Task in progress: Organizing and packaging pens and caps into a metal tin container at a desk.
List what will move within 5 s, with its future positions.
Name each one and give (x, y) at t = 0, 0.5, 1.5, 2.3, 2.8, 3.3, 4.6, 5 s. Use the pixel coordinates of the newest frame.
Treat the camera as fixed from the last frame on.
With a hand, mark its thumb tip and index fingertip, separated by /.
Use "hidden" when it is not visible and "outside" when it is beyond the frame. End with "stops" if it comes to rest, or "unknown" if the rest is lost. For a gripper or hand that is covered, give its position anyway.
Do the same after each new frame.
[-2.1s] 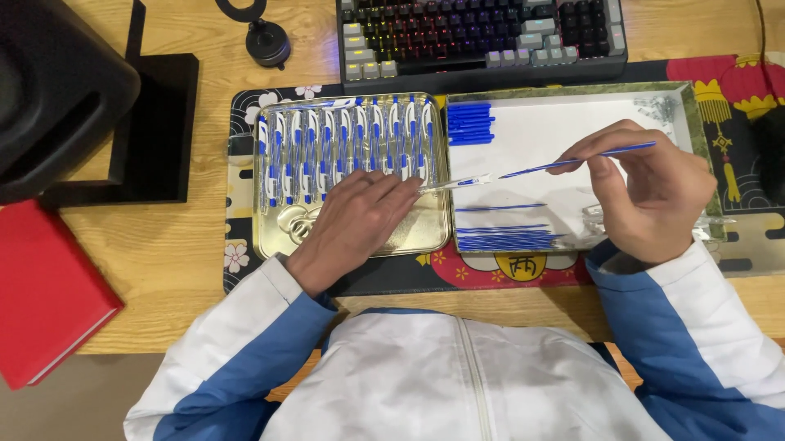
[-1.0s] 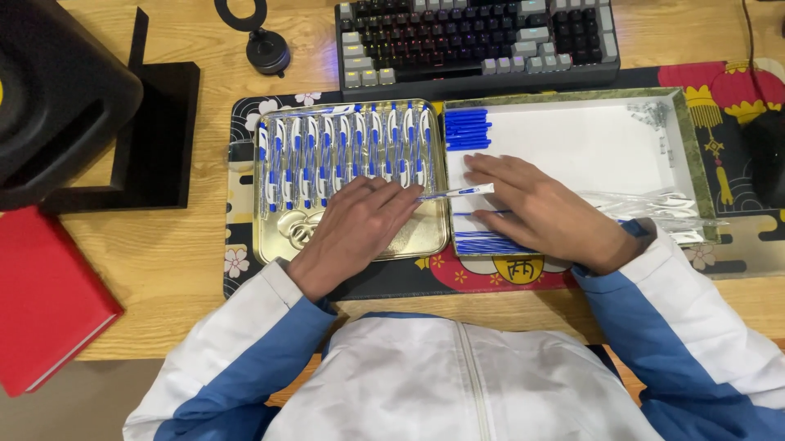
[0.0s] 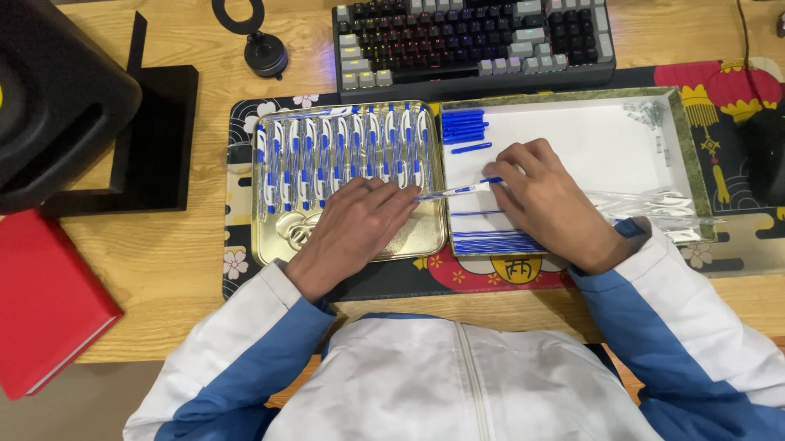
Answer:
short blue pen plunger: (493, 180) (509, 194) (504, 200) (528, 170) (512, 181) (496, 199) (523, 185) (508, 203)
left hand: (414, 206)/(423, 191) (413, 205)/(421, 191) (414, 207)/(422, 193) (407, 204)/(411, 187) (409, 204)/(411, 188) (406, 206)/(418, 196) (404, 196)/(413, 183) (388, 184)/(404, 173)
right hand: (493, 188)/(486, 171) (490, 193)/(501, 184) (490, 198)/(501, 191) (516, 174)/(508, 168) (502, 184)/(491, 176) (488, 203)/(476, 194) (507, 196)/(498, 183) (499, 208)/(481, 186)

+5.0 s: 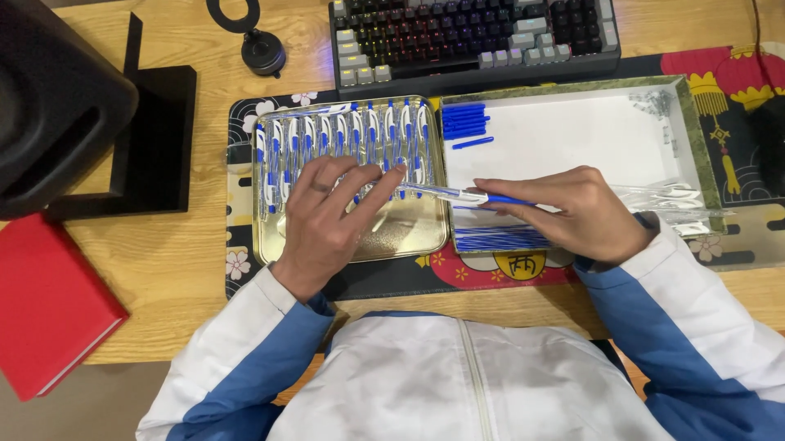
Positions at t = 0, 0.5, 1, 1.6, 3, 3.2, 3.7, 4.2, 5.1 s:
clear pen barrel with white clip: (434, 191) (425, 191) (419, 188) (416, 188) (443, 204) (446, 208) (455, 217) (474, 223) (487, 227)
short blue pen plunger: (508, 201) (496, 207) (482, 203) (479, 203) (500, 219) (512, 229) hidden hidden hidden
left hand: (386, 185)/(402, 172) (379, 170)/(397, 168) (370, 163)/(390, 168) (372, 159)/(381, 166) (401, 192)/(417, 181) (400, 192)/(418, 179) (405, 200)/(429, 185) (415, 207)/(436, 193) (453, 237)/(467, 213)
right hand: (500, 206)/(481, 184) (490, 217)/(468, 195) (489, 214)/(463, 190) (489, 213)/(460, 186) (488, 223)/(465, 192) (487, 248)/(457, 202) (512, 237)/(479, 223) (476, 235)/(462, 217) (474, 233)/(463, 227)

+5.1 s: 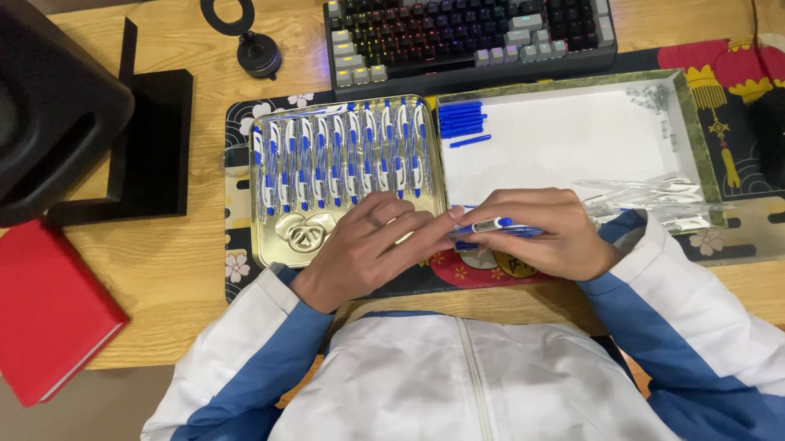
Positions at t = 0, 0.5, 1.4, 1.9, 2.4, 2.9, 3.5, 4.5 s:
clear pen barrel with white clip: (483, 227) (483, 260) (325, 125) (308, 122) (313, 123) (314, 124) (310, 118) (318, 117)
left hand: (450, 237)/(463, 213) (450, 254)/(472, 247) (288, 137)/(292, 126) (273, 137)/(276, 125) (283, 140)/(280, 131) (275, 140)/(277, 133) (269, 133)/(272, 128) (303, 139)/(297, 119)
right hand: (471, 233)/(459, 227) (467, 233)/(468, 257) (496, 180)/(469, 191) (490, 196)/(466, 204) (478, 213)/(464, 214) (477, 225)/(463, 224) stops

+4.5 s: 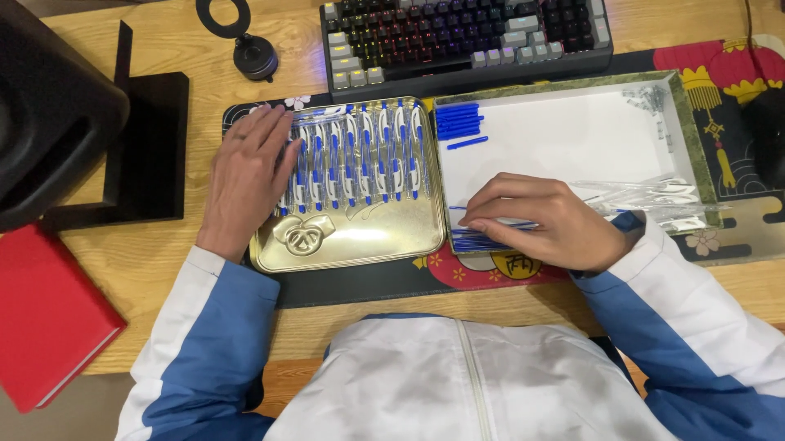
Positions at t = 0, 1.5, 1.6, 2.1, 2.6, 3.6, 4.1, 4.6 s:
left hand: (300, 139)/(294, 119) (292, 140)/(291, 119) (293, 139)/(291, 118) (289, 138)/(288, 118) (284, 136)/(284, 116) (264, 134)/(257, 141) (273, 135)/(270, 120) (296, 143)/(296, 134)
right hand: (474, 223)/(464, 228) (606, 147)/(601, 136) (618, 145)/(610, 136) (643, 187)/(633, 175) (644, 184)/(636, 169) (625, 172)/(614, 161) (624, 174)/(613, 164) (622, 170)/(608, 163)

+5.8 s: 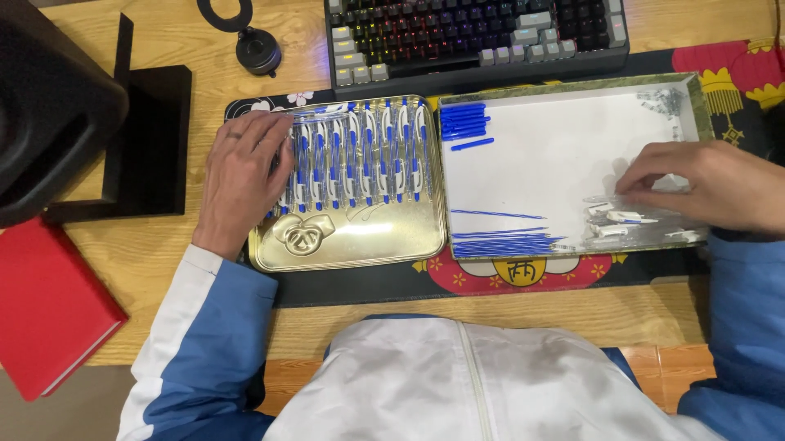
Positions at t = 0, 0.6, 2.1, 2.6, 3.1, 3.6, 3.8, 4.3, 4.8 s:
clear pen barrel with white clip: hidden (515, 188) (452, 186) (454, 186) (455, 187) (458, 189) stops
thin blue ink refill: (498, 214) (498, 214) (498, 214) (498, 214) (498, 214) (498, 214) (498, 214) (478, 214) (479, 220)
small metal spring: hidden hidden hidden (577, 136) (513, 177) hidden hidden hidden hidden
left hand: (285, 140)/(292, 118) (400, 188)/(407, 162) (405, 204)/(409, 185) (404, 205)/(410, 185) (405, 206)/(411, 187) (405, 207)/(414, 190) (405, 207)/(414, 194) (407, 212)/(418, 200) (408, 211)/(422, 196)
right hand: (631, 202)/(620, 195) (512, 202)/(506, 186) (650, 117)/(660, 117) (579, 132)/(580, 129) (523, 179)/(521, 173) (523, 190)/(517, 176) (514, 195)/(503, 182) (486, 248)/(479, 225) (486, 247)/(480, 236)

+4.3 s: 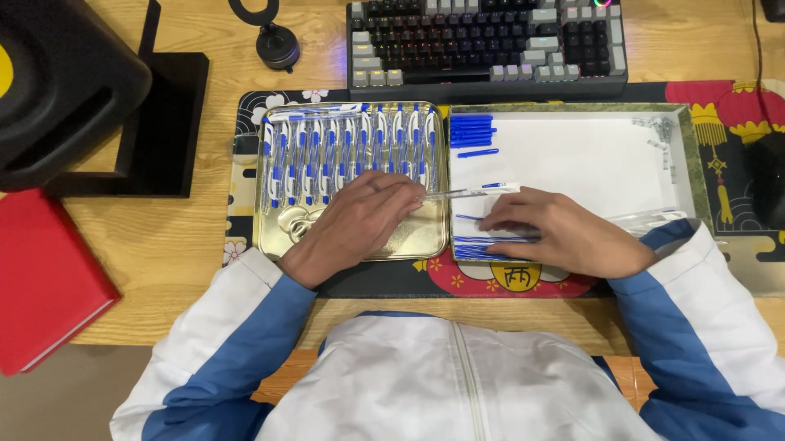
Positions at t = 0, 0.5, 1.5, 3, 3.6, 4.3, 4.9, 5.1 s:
clear pen barrel with white clip: (469, 192) (468, 195) (445, 183) (461, 193) (461, 193) (464, 198) stops
thin blue ink refill: (478, 219) (480, 225) (521, 204) (578, 186) (589, 189) hidden hidden hidden
right hand: (487, 250)/(481, 228) (488, 249)/(482, 238) (534, 213)/(535, 204) (571, 191)/(561, 187) (585, 192)/(572, 183) (490, 237)/(477, 170) (490, 218)/(484, 154) (490, 214)/(483, 164)

